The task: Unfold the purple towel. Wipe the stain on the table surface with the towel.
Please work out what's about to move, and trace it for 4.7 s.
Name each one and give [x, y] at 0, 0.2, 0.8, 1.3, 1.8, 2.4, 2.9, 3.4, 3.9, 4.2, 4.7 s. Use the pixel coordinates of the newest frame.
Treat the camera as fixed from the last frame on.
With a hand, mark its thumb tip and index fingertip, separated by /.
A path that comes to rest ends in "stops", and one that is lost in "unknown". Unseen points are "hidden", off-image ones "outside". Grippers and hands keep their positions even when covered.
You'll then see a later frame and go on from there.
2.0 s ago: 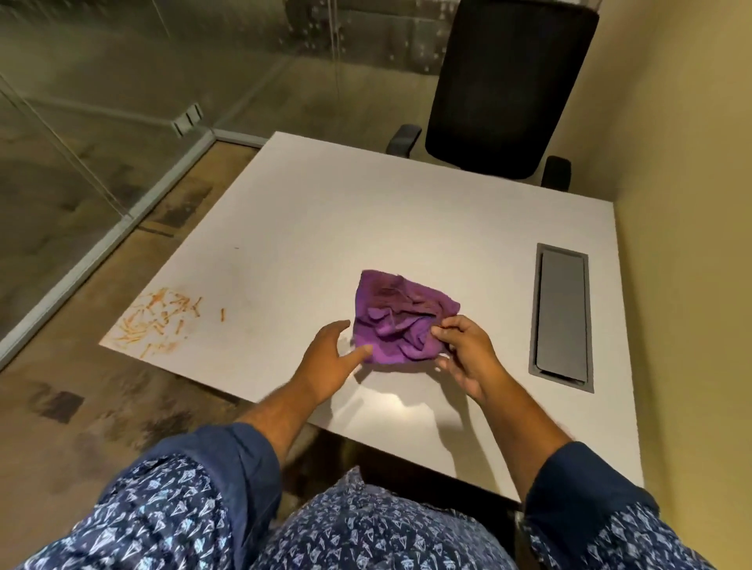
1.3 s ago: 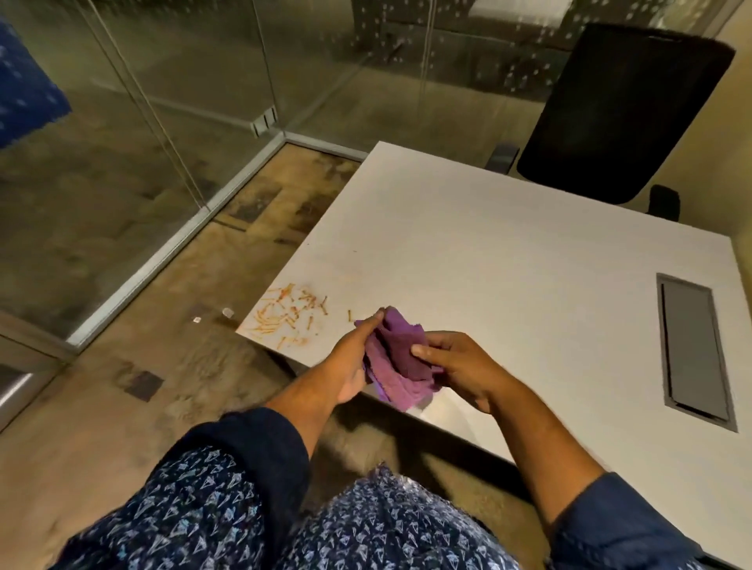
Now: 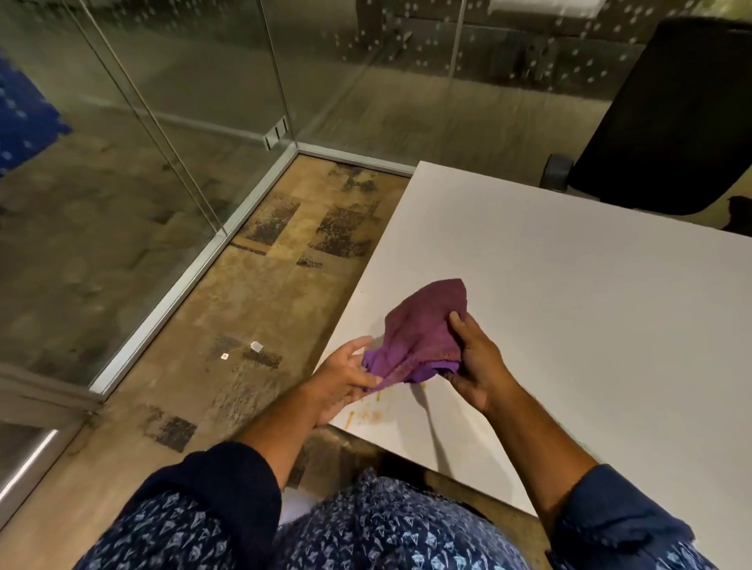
purple towel: [419, 336] [411, 340] [387, 313] [392, 355] [398, 403] [418, 418] [401, 395] [344, 384] [351, 388] [416, 408] [383, 381]
left hand: [381, 387]/[376, 345] [380, 378]/[376, 330] [366, 302]/[375, 302] [386, 334]/[398, 341] [391, 320]/[392, 329] [376, 316]/[399, 309] [373, 317]/[397, 311] [370, 317]/[396, 316] stops
right hand: [444, 320]/[435, 311] [408, 346]/[410, 315] [340, 349]/[350, 312] [331, 378]/[390, 358] [406, 414]/[401, 395] [375, 392]/[411, 397] [369, 366]/[393, 363] [314, 358]/[339, 355] [335, 362]/[348, 362] [398, 371]/[418, 375] [354, 351]/[374, 348]

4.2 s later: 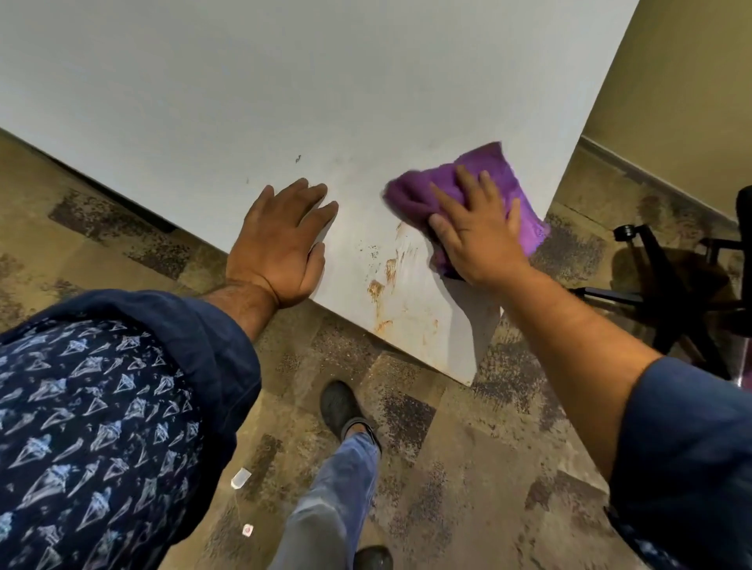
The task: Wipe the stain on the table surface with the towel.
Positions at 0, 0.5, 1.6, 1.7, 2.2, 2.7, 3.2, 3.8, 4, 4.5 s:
purple towel: [468, 209] [431, 247] [548, 288] [526, 271] [463, 342] [447, 209] [378, 242] [471, 257] [470, 232] [425, 350]
right hand: [439, 211]/[439, 186] [395, 278]/[384, 247] [571, 282]/[547, 273] [513, 275]/[510, 262] [446, 361]/[458, 324] [440, 210]/[446, 200] [387, 267]/[380, 232] [493, 266]/[487, 247] [486, 251]/[480, 218] [420, 370]/[405, 337]

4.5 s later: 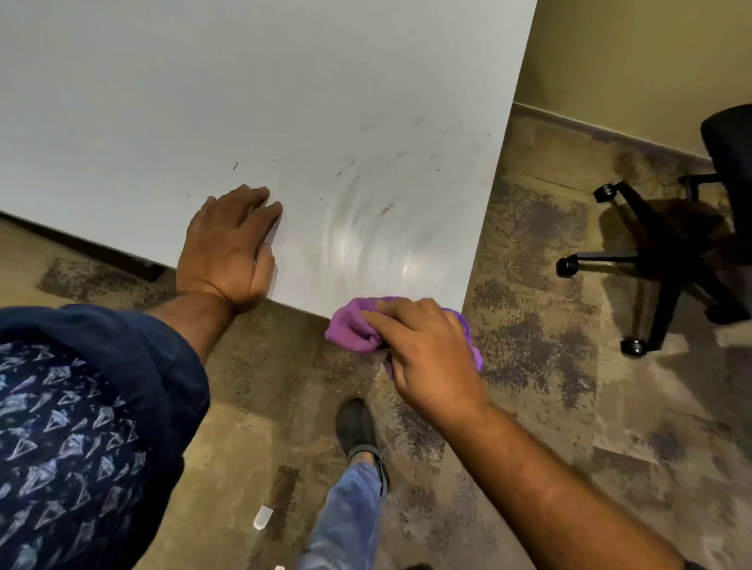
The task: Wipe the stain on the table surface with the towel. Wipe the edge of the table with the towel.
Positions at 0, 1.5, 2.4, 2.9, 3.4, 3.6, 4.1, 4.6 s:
purple towel: [394, 328] [342, 411] [350, 444] [342, 405] [371, 388] [412, 371] [342, 327] [270, 329]
left hand: [261, 248]/[270, 206] [280, 266]/[299, 244] [349, 294]/[377, 259] [337, 309]/[378, 274] [333, 291]/[368, 281] [330, 292]/[368, 281] [322, 275]/[352, 283] [322, 279]/[354, 275]
right hand: [393, 349]/[370, 318] [370, 403]/[372, 376] [380, 441]/[400, 428] [362, 423]/[373, 415] [387, 405]/[420, 414] [420, 385]/[452, 392] [336, 341]/[352, 335] [280, 354]/[296, 342]

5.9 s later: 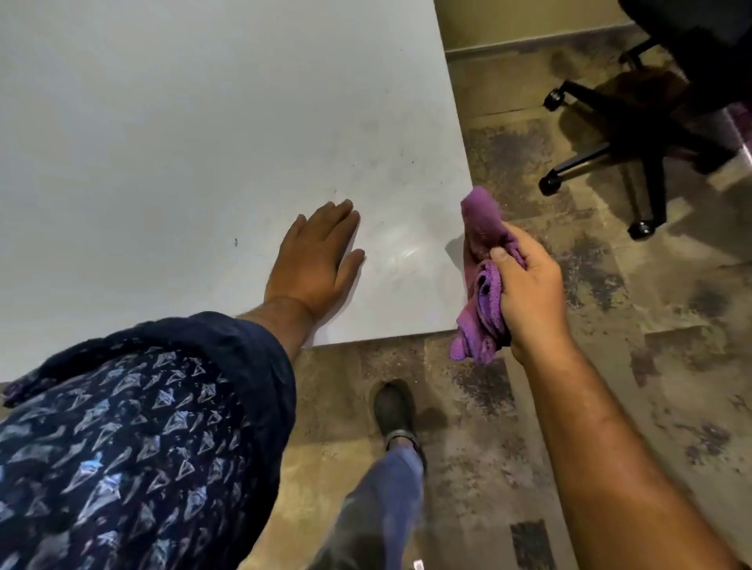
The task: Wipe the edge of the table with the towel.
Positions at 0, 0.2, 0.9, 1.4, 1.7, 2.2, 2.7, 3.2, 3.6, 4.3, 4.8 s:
purple towel: [484, 279] [486, 267] [503, 250] [538, 202] [513, 196] [480, 171] [455, 192] [459, 180] [459, 166] [475, 227] [496, 298]
left hand: [355, 251]/[348, 212] [357, 251]/[351, 212] [385, 195]/[331, 174] [460, 199]/[413, 172] [453, 199]/[413, 168] [455, 199]/[413, 170] [441, 204]/[409, 176] [453, 204]/[423, 175] [445, 206]/[419, 180] [446, 235]/[429, 213] [450, 279]/[446, 248]
right hand: [495, 250]/[489, 221] [497, 238]/[486, 213] [498, 216]/[483, 205] [542, 176]/[524, 169] [518, 182]/[516, 168] [489, 168]/[482, 154] [465, 181]/[455, 164] [469, 179]/[459, 157] [468, 171]/[459, 150] [485, 232]/[472, 227] [507, 311]/[488, 311]

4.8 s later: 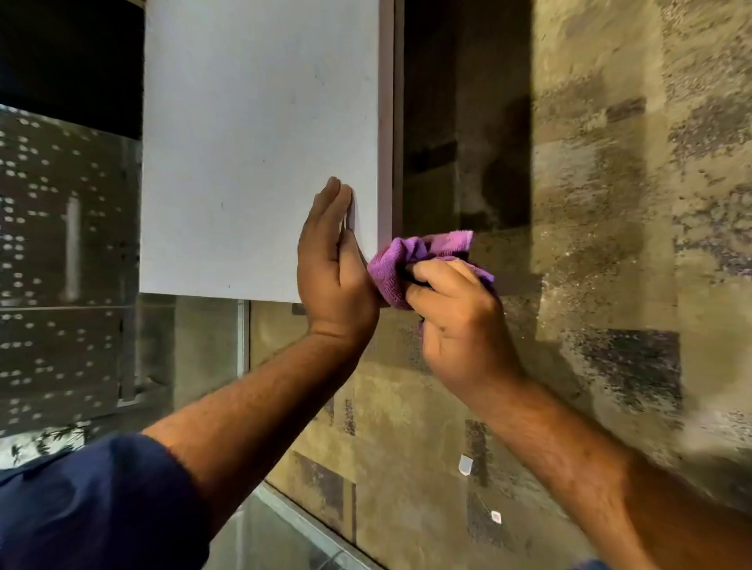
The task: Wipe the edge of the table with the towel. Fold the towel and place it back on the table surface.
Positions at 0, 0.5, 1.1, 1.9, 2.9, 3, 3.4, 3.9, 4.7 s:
purple towel: [421, 266] [364, 38] [428, 270] outside hidden hidden outside outside outside
left hand: [343, 241]/[347, 198] [344, 227]/[339, 185] [357, 232]/[341, 190] [321, 164]/[330, 157] unknown
right hand: [431, 285]/[407, 282] [403, 68]/[386, 41] [456, 237]/[417, 215] outside unknown

